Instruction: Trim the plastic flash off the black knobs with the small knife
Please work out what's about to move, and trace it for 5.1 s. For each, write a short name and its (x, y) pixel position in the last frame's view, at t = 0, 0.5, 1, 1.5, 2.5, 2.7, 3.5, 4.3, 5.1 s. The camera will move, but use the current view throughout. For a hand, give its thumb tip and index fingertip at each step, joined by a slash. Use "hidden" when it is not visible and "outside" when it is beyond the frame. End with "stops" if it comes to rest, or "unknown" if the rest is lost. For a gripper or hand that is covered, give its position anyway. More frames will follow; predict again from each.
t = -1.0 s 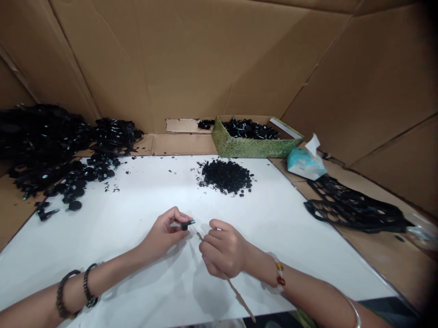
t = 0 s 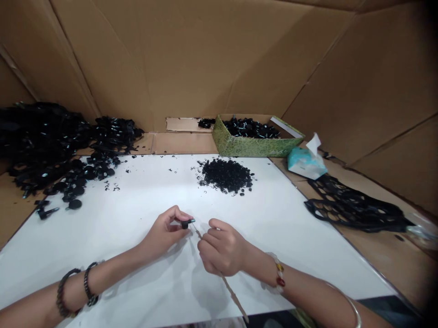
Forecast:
black knob with metal stud: (185, 224) (185, 222) (186, 223) (188, 225) (187, 225) (185, 225) (183, 218) (234, 160) (187, 218)
small knife with tan handle: (222, 275) (219, 268) (214, 268) (227, 250) (236, 231) (236, 226) (231, 206) (274, 191) (216, 229)
left hand: (191, 230)/(183, 224) (190, 227)/(182, 223) (190, 227)/(185, 223) (192, 228)/(184, 224) (190, 235)/(182, 221) (187, 235)/(182, 220) (186, 228)/(181, 214) (233, 164)/(239, 157) (189, 222)/(193, 215)
right hand: (206, 248)/(210, 257) (205, 242)/(204, 253) (204, 246)/(206, 255) (210, 231)/(215, 243) (217, 219)/(221, 235) (217, 214)/(222, 234) (219, 197)/(218, 213) (267, 173)/(254, 185) (204, 218)/(199, 211)

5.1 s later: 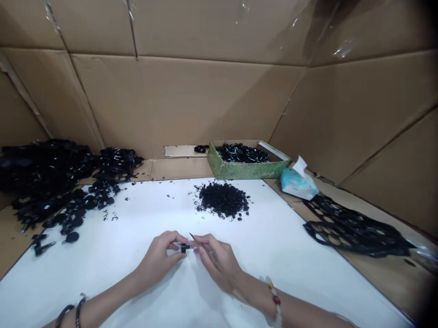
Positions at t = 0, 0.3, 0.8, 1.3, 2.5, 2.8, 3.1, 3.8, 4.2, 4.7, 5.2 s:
small knife with tan handle: (214, 260) (222, 290) (219, 292) (217, 289) (215, 293) (212, 295) (211, 295) (212, 294) (210, 299) (214, 285) (213, 262)
left hand: (186, 252)/(190, 245) (184, 254)/(184, 248) (184, 252)/(183, 247) (184, 251)/(183, 248) (185, 251)/(179, 250) (186, 249)/(181, 249) stops
right hand: (201, 248)/(195, 240) (204, 264)/(197, 266) (202, 264)/(195, 266) (201, 263)/(196, 268) (200, 262)/(197, 269) (199, 260)/(196, 268) (199, 259)/(196, 268) (197, 261)/(197, 270) (200, 263)/(193, 268) (201, 256)/(193, 252) (203, 247)/(195, 241)

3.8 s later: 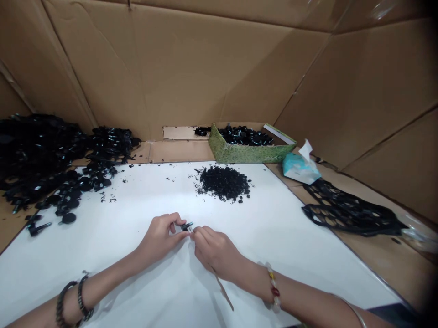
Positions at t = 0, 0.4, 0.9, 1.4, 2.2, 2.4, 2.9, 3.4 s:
black knob with metal stud: (185, 227) (186, 227) (185, 226) (186, 229) (192, 239) (194, 239) (194, 251) (187, 229)
small knife with tan handle: (214, 270) (211, 274) (216, 263) (215, 241) (214, 247) (217, 250) (225, 237) (217, 243)
left hand: (189, 230)/(184, 229) (188, 230)/(186, 228) (187, 230)/(183, 231) (186, 233)/(184, 229) (189, 238)/(196, 235) (192, 240)/(199, 235) (189, 251)/(200, 243) (185, 228)/(185, 229)
right hand: (199, 241)/(199, 249) (201, 242)/(195, 247) (203, 236)/(195, 232) (206, 227)/(197, 222) (198, 233)/(201, 239) (201, 235)/(203, 241) (204, 246)/(203, 247) (192, 242)/(199, 236)

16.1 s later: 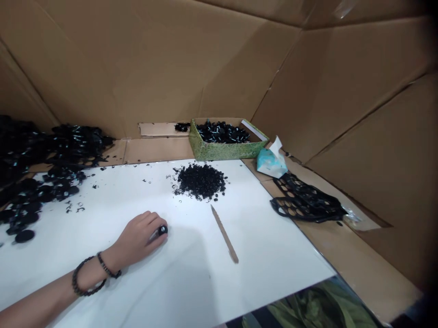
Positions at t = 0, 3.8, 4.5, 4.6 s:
small knife with tan handle: (225, 235) (225, 235) (231, 298) (236, 303)

